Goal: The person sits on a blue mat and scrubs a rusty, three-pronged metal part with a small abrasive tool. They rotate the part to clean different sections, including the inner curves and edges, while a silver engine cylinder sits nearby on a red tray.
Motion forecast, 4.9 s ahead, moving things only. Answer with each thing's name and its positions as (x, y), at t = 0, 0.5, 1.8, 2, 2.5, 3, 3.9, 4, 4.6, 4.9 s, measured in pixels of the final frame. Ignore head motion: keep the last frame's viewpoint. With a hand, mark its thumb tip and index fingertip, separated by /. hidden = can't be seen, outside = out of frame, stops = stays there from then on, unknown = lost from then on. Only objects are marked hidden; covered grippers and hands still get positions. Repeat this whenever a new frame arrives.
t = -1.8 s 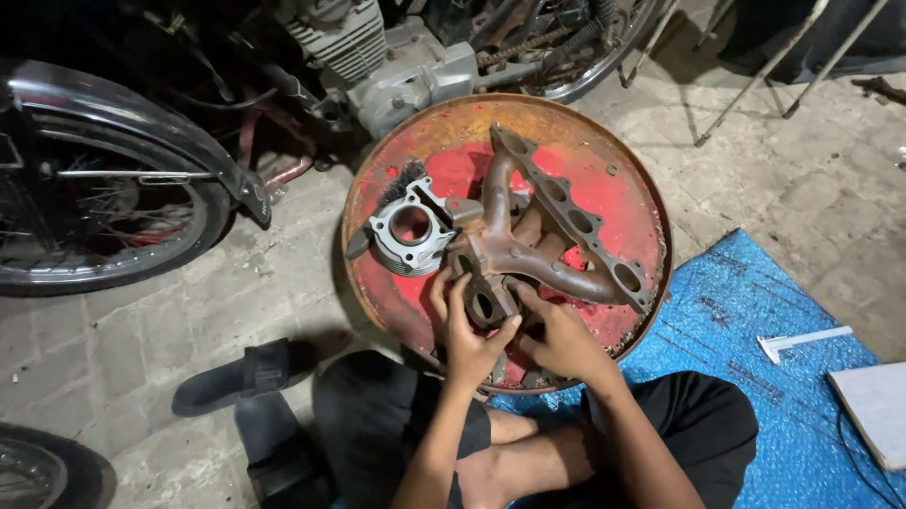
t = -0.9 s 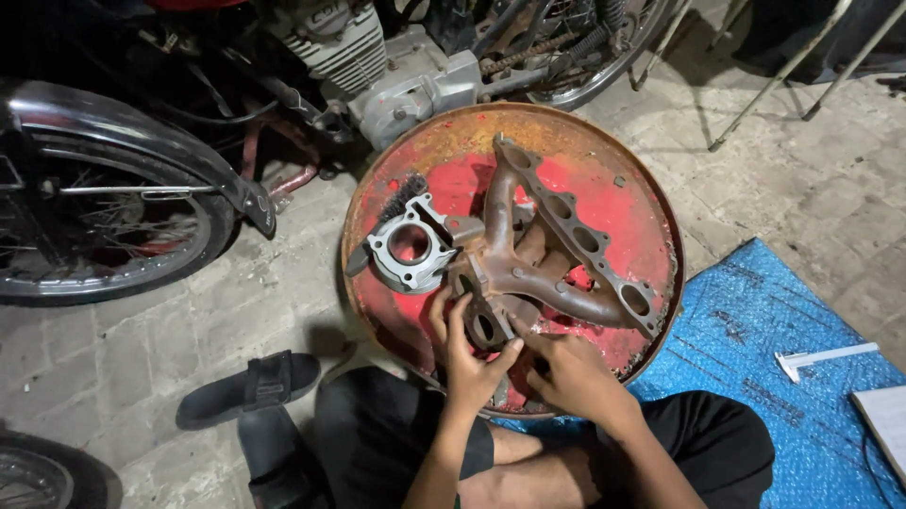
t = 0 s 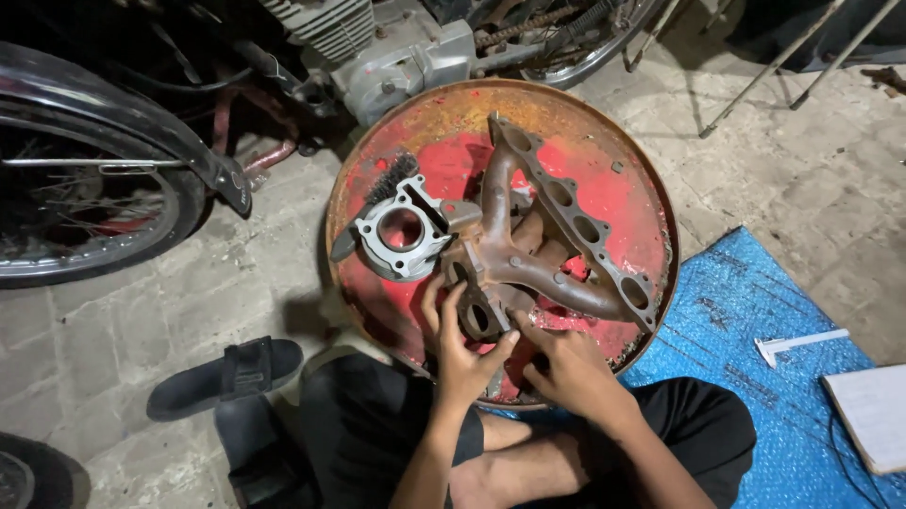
small dark abrasive piece: (514, 314) (526, 293) (520, 292) (519, 292) (520, 294) (523, 306) (519, 299) (520, 299) (548, 319) (554, 311)
right hand: (537, 370)/(520, 312) (528, 350)/(528, 295) (527, 350)/(532, 340) (518, 347)/(528, 313) (517, 353)/(527, 306) (526, 334)/(521, 320) (530, 316)/(514, 301) (534, 327)/(518, 308) (553, 338)/(550, 313) (551, 325)/(557, 314)

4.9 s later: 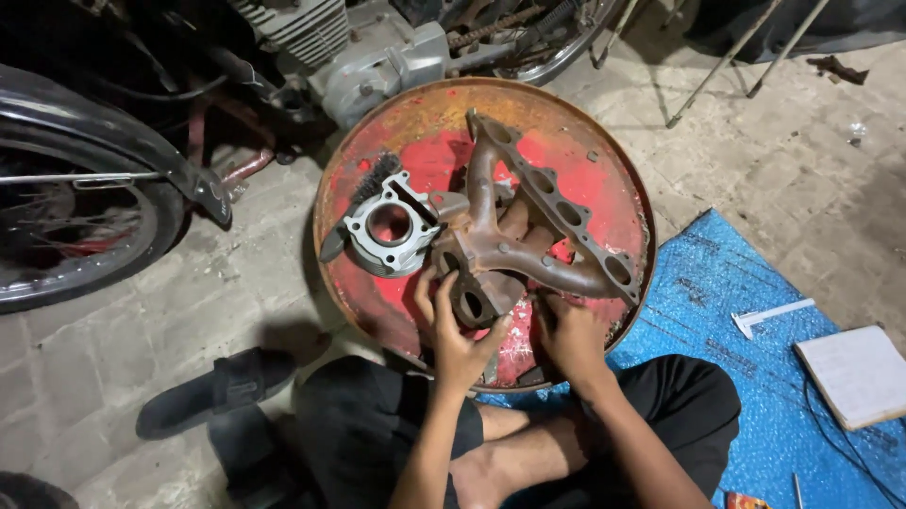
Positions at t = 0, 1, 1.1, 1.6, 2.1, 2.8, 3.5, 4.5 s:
small dark abrasive piece: (539, 298) (535, 305) (535, 304) (517, 289) (508, 289) (503, 281) (500, 280) (505, 289)
right hand: (537, 311)/(542, 301) (528, 310)/(529, 302) (532, 305)/(530, 299) (520, 305)/(512, 288) (518, 332)/(509, 293) (517, 329)/(507, 287) (502, 337)/(505, 287) (497, 338)/(501, 292)

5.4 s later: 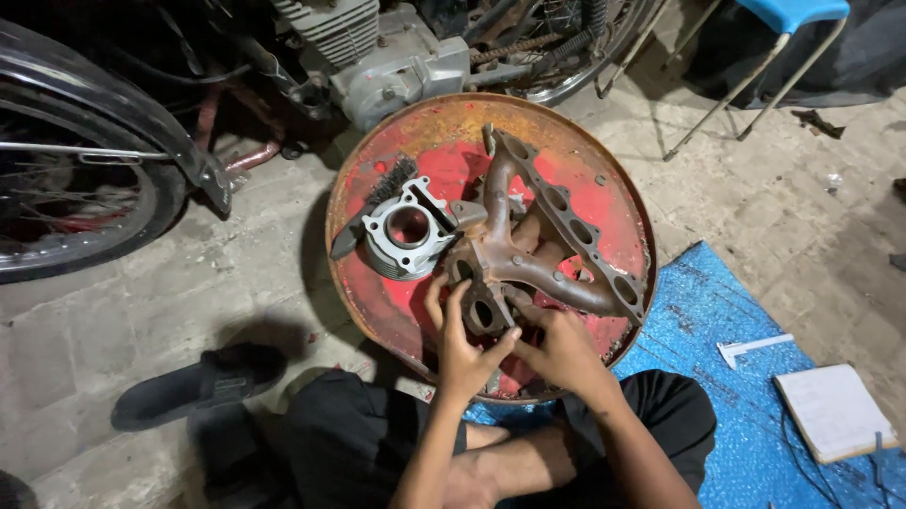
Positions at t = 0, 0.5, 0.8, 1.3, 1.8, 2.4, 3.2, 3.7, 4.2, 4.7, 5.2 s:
right hand: (510, 344)/(512, 306) (502, 355)/(509, 303) (510, 350)/(514, 297) (504, 360)/(509, 305) (514, 350)/(519, 305) (508, 347)/(516, 302) (513, 343)/(519, 303) (505, 356)/(510, 306) (508, 367)/(514, 304) (512, 346)/(518, 296) (506, 336)/(517, 291)

